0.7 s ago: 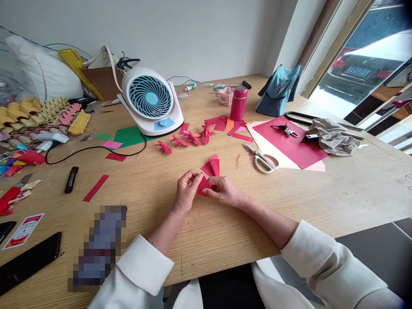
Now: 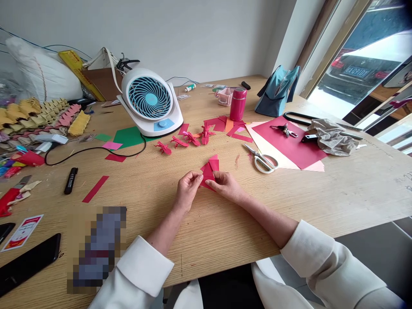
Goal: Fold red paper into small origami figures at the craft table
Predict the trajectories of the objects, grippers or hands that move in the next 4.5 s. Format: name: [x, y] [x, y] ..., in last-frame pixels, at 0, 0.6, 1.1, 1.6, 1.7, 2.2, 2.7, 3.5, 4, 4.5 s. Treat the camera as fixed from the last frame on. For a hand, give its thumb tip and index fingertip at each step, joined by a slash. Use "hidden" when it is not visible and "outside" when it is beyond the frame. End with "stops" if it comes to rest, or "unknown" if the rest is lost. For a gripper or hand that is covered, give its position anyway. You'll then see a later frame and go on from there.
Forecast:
red folded paper triangle: [207, 178] [210, 185] [211, 179] [209, 181] [207, 178] [197, 174] [195, 175] [197, 175] [205, 170] [194, 166]
white-handled scissors: [260, 159] [260, 159] [260, 159] [260, 159] [260, 159] [256, 156] [257, 156] [212, 173] [214, 172] [209, 177]
left hand: [204, 176]/[202, 180] [207, 177]/[204, 182] [207, 177]/[204, 181] [205, 177]/[203, 181] [203, 176]/[201, 180] [194, 171]/[192, 171] [192, 171]/[189, 173] [197, 172]/[190, 169] [208, 177]/[207, 180] [198, 172]/[197, 174]
right hand: [205, 181]/[217, 186] [207, 178]/[215, 183] [212, 172]/[219, 178] [210, 173]/[217, 181] [210, 174]/[214, 181] [259, 156]/[260, 152] [260, 158]/[266, 159] [205, 183]/[212, 179] [206, 184]/[213, 176] [206, 178]/[209, 187]

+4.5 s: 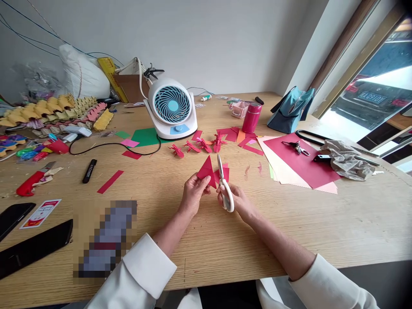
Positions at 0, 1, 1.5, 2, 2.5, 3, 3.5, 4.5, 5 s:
red folded paper triangle: [207, 171] [205, 171] [215, 178] [212, 187] [211, 190] [207, 194] [215, 181] [207, 180] [207, 180]
white-handled scissors: [223, 184] [222, 184] [230, 180] [223, 184] [219, 187] [217, 190] [226, 182] [218, 190] [218, 190]
left hand: [211, 177]/[208, 179] [210, 176]/[208, 178] [219, 183]/[217, 185] [213, 179]/[212, 184] [210, 178]/[210, 182] [207, 178]/[206, 183] [214, 180]/[213, 185] [207, 175]/[204, 180] [207, 174]/[203, 180]
right hand: [218, 184]/[219, 194] [216, 189]/[218, 196] [216, 194]/[223, 186] [213, 199]/[218, 191] [212, 202]/[217, 194] [212, 205]/[217, 199] [215, 196]/[221, 189] [213, 195]/[216, 201] [213, 196]/[215, 202]

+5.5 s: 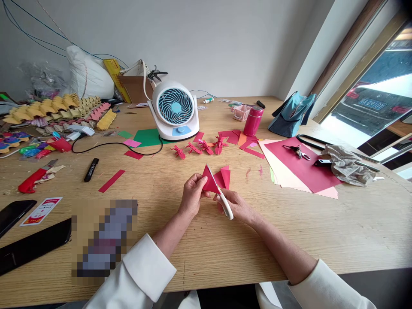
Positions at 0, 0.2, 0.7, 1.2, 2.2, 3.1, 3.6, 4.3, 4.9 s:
white-handled scissors: [220, 191] [220, 191] [221, 192] [221, 191] [253, 169] [259, 173] [259, 173] [262, 172] [268, 174]
right hand: [214, 198]/[217, 204] [214, 197]/[218, 204] [214, 197]/[220, 203] [215, 196]/[223, 203] [251, 175]/[256, 177] [262, 177]/[265, 176] [261, 176]/[266, 175] [267, 175]/[268, 172] [223, 197]/[219, 199]

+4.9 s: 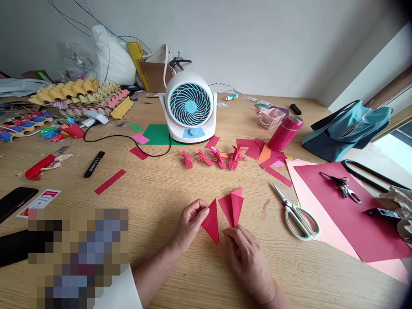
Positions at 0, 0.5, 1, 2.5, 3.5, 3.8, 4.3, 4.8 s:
red folded paper triangle: [212, 222] [211, 223] [224, 237] [226, 226] [224, 229] [224, 241] [230, 227] [225, 229]
left hand: [210, 208]/[207, 217] [207, 209]/[201, 219] [223, 225]/[220, 227] [222, 222]/[217, 224] [219, 221]/[215, 223] [223, 227]/[218, 231] [222, 225]/[227, 214] [221, 229]/[224, 222]
right hand: [229, 239]/[223, 241] [230, 232]/[229, 240] [228, 234]/[228, 234] [228, 235]/[239, 251] [231, 232]/[229, 236] [228, 236]/[231, 222] [238, 229]/[246, 226] [228, 241]/[230, 226]

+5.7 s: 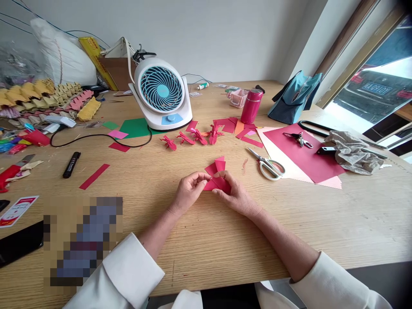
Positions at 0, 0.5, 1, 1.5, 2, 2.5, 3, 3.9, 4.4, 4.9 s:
red folded paper triangle: [218, 184] [213, 193] [214, 202] [214, 208] [216, 210] [224, 215] [229, 218] [235, 215] stops
left hand: [207, 181]/[211, 180] [206, 181]/[212, 178] [204, 188]/[212, 186] [205, 191]/[212, 197] [207, 193]/[214, 202] [222, 219]/[222, 207] [223, 219]/[226, 211] [225, 212]/[223, 213] [225, 210]/[223, 213] [221, 208]/[219, 211]
right hand: [213, 190]/[213, 179] [215, 188]/[214, 180] [214, 195]/[213, 192] [215, 203]/[216, 201] [220, 203]/[219, 206] [230, 205]/[227, 209] [235, 214]/[235, 218] [240, 214]/[241, 213] [233, 219]/[238, 215] [236, 215]/[243, 216]

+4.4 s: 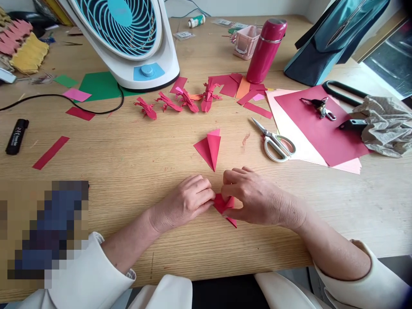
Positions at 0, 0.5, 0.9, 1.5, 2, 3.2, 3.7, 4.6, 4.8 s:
left hand: [214, 199]/[212, 202] [210, 197]/[208, 200] [208, 193]/[206, 198] [206, 192]/[204, 196] [207, 191]/[205, 194] [207, 194]/[207, 194] [200, 204]/[217, 196] [197, 204]/[213, 192] [196, 203]/[212, 191]
right hand: [224, 210]/[231, 205] [227, 204]/[236, 205] [226, 202]/[238, 204] [227, 199]/[237, 202] [227, 196]/[234, 200] [228, 194]/[235, 198] [228, 194]/[235, 198] [228, 189]/[233, 196] [228, 189]/[232, 195]

